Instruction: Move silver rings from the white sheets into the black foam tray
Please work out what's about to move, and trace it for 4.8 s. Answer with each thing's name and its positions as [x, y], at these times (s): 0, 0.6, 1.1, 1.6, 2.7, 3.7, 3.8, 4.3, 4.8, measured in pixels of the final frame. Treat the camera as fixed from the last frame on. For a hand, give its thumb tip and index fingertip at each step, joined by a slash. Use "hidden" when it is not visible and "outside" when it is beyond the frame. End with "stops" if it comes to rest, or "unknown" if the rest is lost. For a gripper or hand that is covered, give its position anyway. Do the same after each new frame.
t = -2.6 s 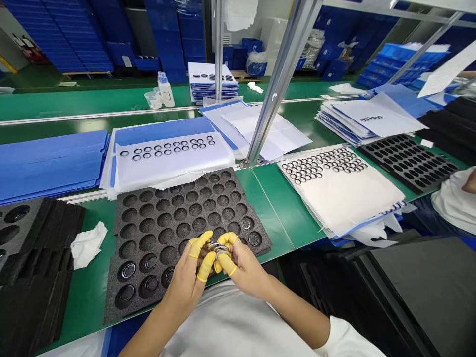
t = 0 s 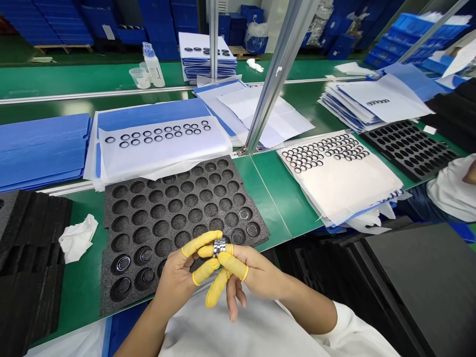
stack of silver rings: [219, 247] [220, 248] [218, 253] [220, 251] [215, 263] [220, 262] [220, 263] [222, 265] [218, 266]
left hand: [216, 262]/[214, 234] [216, 262]/[211, 237] [217, 265]/[211, 238] [209, 267]/[204, 245] [215, 279]/[215, 247] [211, 282]/[211, 244] [212, 290]/[211, 244] [214, 289]/[217, 253] [207, 283]/[213, 250]
right hand: [214, 249]/[192, 260] [220, 248]/[200, 266] [245, 213]/[229, 220] [224, 252]/[206, 268] [212, 280]/[207, 292] [216, 280]/[197, 281] [217, 282]/[198, 282] [217, 286]/[198, 285] [217, 285]/[191, 277]

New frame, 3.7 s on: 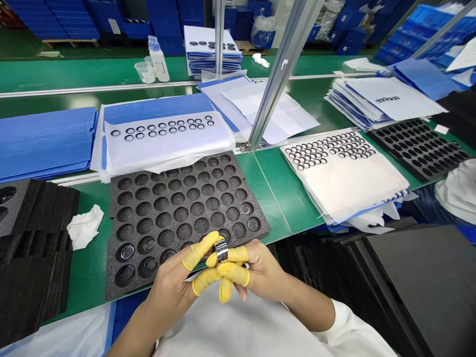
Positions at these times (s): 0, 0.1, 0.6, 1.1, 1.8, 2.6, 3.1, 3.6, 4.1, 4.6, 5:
left hand: [212, 270]/[213, 233] [213, 277]/[212, 233] [215, 276]/[219, 242] [209, 269]/[215, 238] [222, 274]/[215, 232] [218, 267]/[215, 239] [215, 283]/[216, 234] [217, 268]/[220, 238] [213, 263]/[214, 233] [222, 273]/[218, 236] [219, 273]/[213, 239]
right hand: [218, 266]/[199, 268] [218, 267]/[199, 269] [218, 270]/[200, 271] [218, 270]/[193, 264] [222, 272]/[206, 274] [220, 263]/[198, 269] [218, 271]/[205, 274] [219, 276]/[207, 284] [224, 257]/[219, 275] [225, 262]/[206, 280] [223, 262]/[203, 278]

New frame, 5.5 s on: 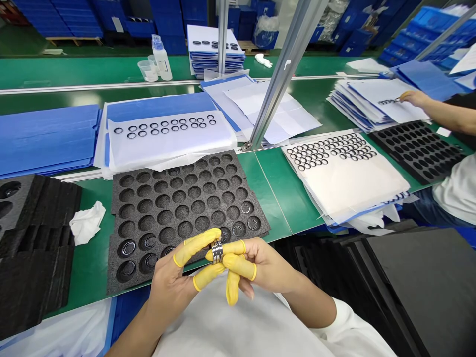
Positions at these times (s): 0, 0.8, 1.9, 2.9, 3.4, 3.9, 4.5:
silver ring: hidden hidden [195, 233] [168, 229] [166, 232] stops
silver ring: hidden hidden [217, 230] [206, 222] [218, 215] [224, 216] [224, 216]
silver ring: hidden hidden hidden hidden hidden [212, 232] [182, 229]
silver ring: hidden hidden [230, 267] hidden hidden [224, 259] [234, 240]
left hand: [217, 266]/[212, 237] [206, 258]/[207, 232] [189, 243]/[193, 242] [169, 239]/[168, 234] [166, 240]/[168, 241] [200, 236]/[205, 237] [180, 237]/[179, 240]
right hand: [222, 257]/[214, 276] [217, 264]/[206, 267] [226, 228]/[236, 248] [206, 227]/[204, 223] [220, 217]/[218, 221] [217, 227]/[219, 241] [239, 203]/[225, 210]

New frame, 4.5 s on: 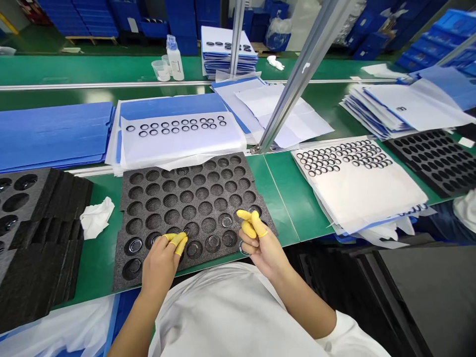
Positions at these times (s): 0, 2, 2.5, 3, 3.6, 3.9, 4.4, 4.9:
silver ring: [244, 248] [350, 176] [350, 177] hidden hidden hidden hidden hidden
right hand: [251, 209]/[235, 216] [344, 179]/[350, 177] [344, 180]/[349, 178] [350, 166]/[340, 167] [239, 144]/[233, 139] [241, 150]/[237, 152] [228, 133]/[230, 128] [219, 136]/[220, 131]

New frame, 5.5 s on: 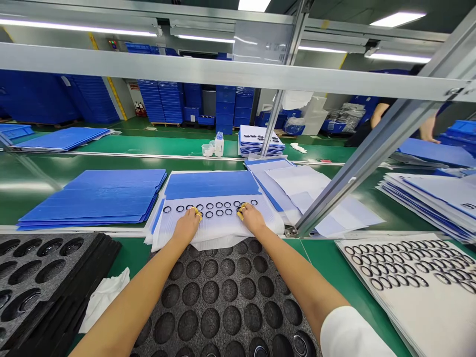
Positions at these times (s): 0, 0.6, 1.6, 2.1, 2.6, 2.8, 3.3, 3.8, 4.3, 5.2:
stack of silver rings: hidden [230, 281] outside outside outside outside outside outside outside outside
left hand: [204, 217]/[201, 210] [225, 278]/[224, 282] outside outside outside outside outside outside outside outside
right hand: [234, 213]/[236, 208] [241, 276]/[239, 296] outside outside outside outside outside outside outside outside

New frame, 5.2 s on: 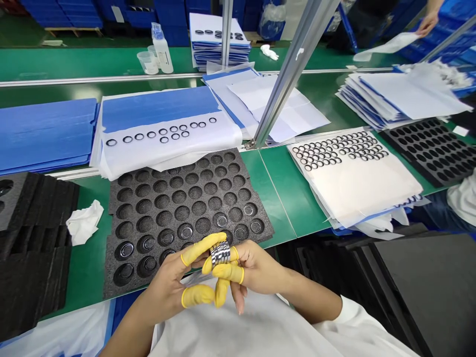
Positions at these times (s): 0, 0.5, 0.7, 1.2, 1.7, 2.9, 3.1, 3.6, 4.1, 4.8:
stack of silver rings: [220, 254] [220, 260] [220, 260] [222, 258] [223, 260] [220, 254] [220, 253] [217, 253] [217, 248] [220, 238]
left hand: [211, 287]/[218, 235] [220, 276]/[220, 233] [219, 275]/[219, 233] [222, 268]/[227, 242] [224, 272]/[228, 243] [223, 267]/[220, 238] [221, 265]/[219, 241] [222, 260]/[219, 231] [222, 259]/[216, 231] [219, 245]/[217, 226]
right hand: [213, 268]/[206, 284] [221, 272]/[220, 288] [219, 267]/[225, 286] [227, 278]/[212, 288] [221, 277]/[208, 291] [224, 267]/[224, 286] [222, 266]/[221, 284] [259, 227]/[229, 229] [240, 242]/[216, 238] [228, 241]/[212, 244]

